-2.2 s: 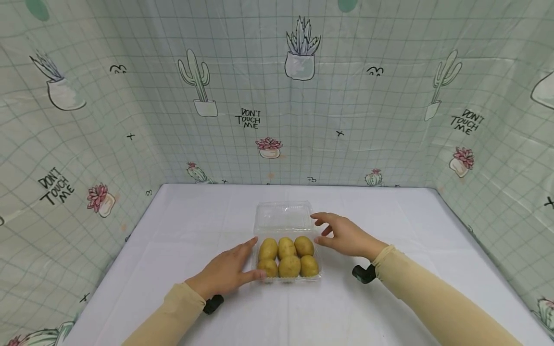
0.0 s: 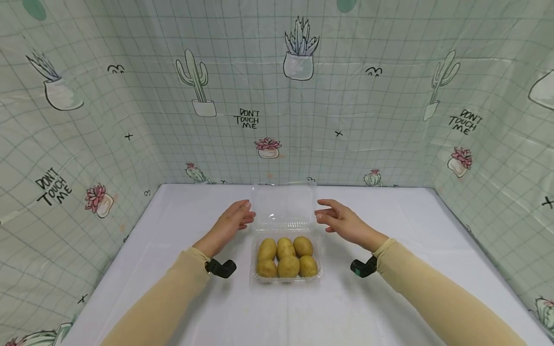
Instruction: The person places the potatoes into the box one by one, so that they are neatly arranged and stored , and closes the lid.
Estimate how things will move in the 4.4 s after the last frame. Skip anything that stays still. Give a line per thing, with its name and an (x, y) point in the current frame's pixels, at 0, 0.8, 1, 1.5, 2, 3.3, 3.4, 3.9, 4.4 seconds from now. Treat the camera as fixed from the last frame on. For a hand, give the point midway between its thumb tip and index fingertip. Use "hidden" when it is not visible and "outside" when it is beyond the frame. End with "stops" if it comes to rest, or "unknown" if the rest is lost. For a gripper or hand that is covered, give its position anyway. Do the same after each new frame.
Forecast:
clear plastic box with hinged lid: (286, 234) (287, 237) (287, 240) (287, 246) (288, 251) stops
left hand: (253, 202) (254, 203) (256, 208) (261, 221) (262, 230) (261, 252) (261, 253) stops
right hand: (319, 208) (321, 206) (322, 207) (319, 215) (319, 227) (319, 251) (319, 252) (320, 254) (322, 256)

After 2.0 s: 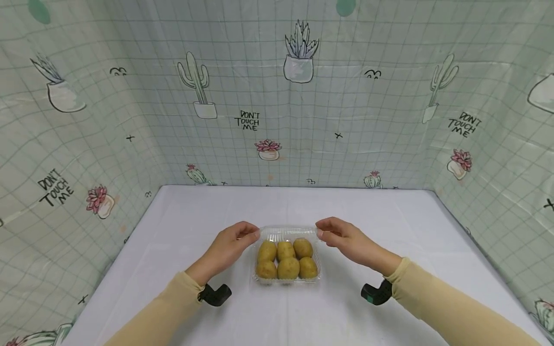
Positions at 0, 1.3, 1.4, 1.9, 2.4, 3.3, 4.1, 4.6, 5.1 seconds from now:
left hand: (262, 232) (261, 254) (261, 254) (260, 257) stops
right hand: (319, 229) (319, 252) stops

